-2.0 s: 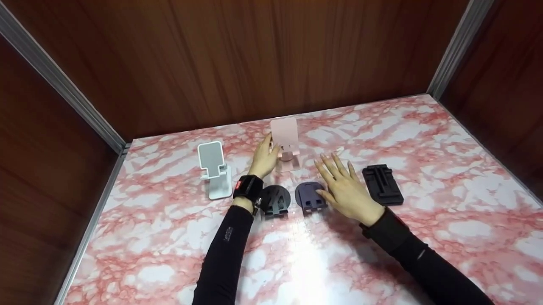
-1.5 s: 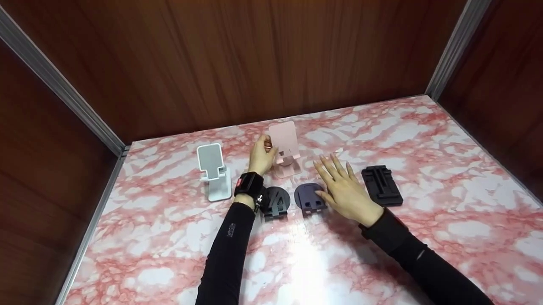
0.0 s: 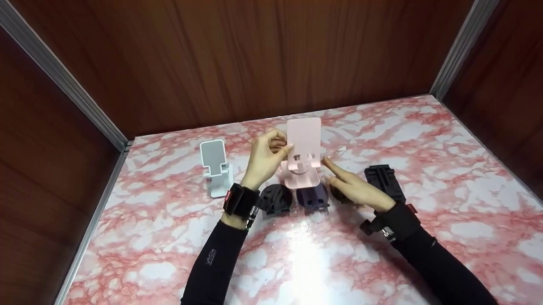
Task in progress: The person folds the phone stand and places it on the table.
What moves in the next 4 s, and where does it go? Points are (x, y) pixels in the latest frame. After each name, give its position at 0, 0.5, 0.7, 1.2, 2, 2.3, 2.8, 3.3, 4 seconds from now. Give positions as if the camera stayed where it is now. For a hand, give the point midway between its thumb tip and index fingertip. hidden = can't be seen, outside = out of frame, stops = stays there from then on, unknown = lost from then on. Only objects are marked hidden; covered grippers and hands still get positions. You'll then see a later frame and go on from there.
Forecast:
pink phone stand: (303, 152) (312, 162) (313, 165) (309, 171) (307, 177) stops
left hand: (295, 142) (303, 152) (304, 156) (300, 163) (297, 172) stops
right hand: (328, 164) (324, 175) (321, 177) (319, 180) (317, 184) (316, 184) (320, 176) (323, 173) (324, 168)

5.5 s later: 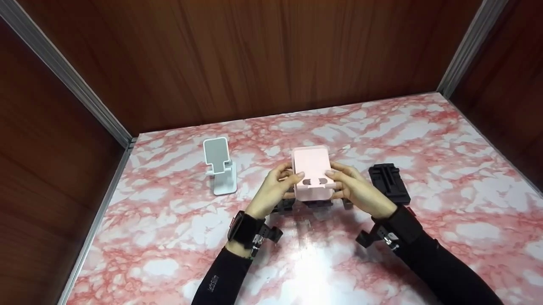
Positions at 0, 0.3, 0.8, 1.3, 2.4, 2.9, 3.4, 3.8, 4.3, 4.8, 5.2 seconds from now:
pink phone stand: (312, 172) (312, 173) (311, 173) (313, 173) (367, 169) (392, 172) (413, 175) (428, 177) stops
left hand: (304, 166) (305, 168) (305, 170) (306, 168) (276, 169) (263, 173) (257, 175) (255, 177) stops
right hand: (332, 165) (331, 166) (326, 167) (329, 167) (382, 162) unknown

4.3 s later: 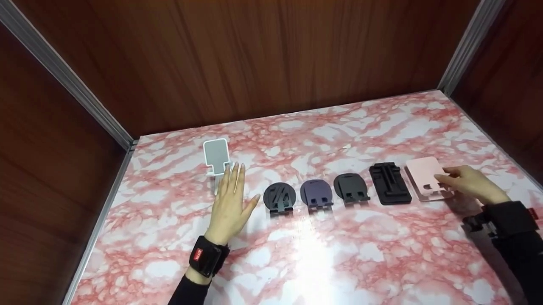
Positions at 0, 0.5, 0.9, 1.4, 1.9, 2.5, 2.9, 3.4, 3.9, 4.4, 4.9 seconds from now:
left hand: (255, 178) (253, 177) (252, 177) (249, 177) (248, 177) (249, 178) (246, 177) (233, 172) (214, 162) (213, 154) (218, 154)
right hand: (439, 173) (438, 173) (430, 154) (398, 147) (354, 155) (348, 159) (348, 158) (348, 160) (347, 161) (344, 164) unknown

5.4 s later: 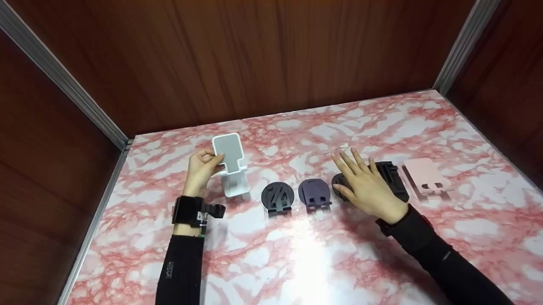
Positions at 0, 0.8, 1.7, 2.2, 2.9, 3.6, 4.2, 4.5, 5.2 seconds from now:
white phone stand with grey pad: (231, 164) (268, 170) (289, 177) (287, 179) (287, 181) (295, 176) (300, 171) (302, 169) (302, 166)
left hand: (225, 153) (261, 158) (283, 166) (279, 169) (278, 162) (287, 169) (296, 168) (283, 152) (293, 162)
right hand: (337, 168) (312, 176) (302, 189) (300, 192) (301, 190) (312, 176) (313, 168) stops

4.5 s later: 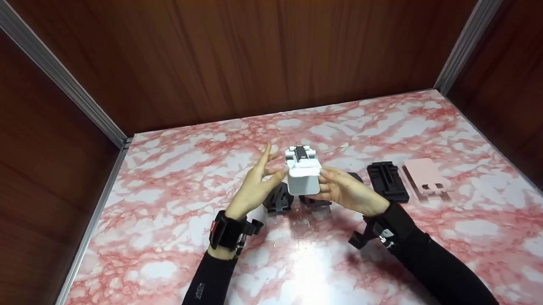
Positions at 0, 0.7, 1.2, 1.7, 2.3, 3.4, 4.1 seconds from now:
white phone stand with grey pad: (303, 170) (303, 167) (302, 162) (301, 162) (302, 162) (263, 170) (246, 197)
left hand: (283, 152) (293, 162) (292, 163) (294, 166) (295, 165) (256, 174) (241, 197)
right hand: (315, 169) (316, 168) (317, 166) (317, 167) (318, 166) (330, 169) unknown

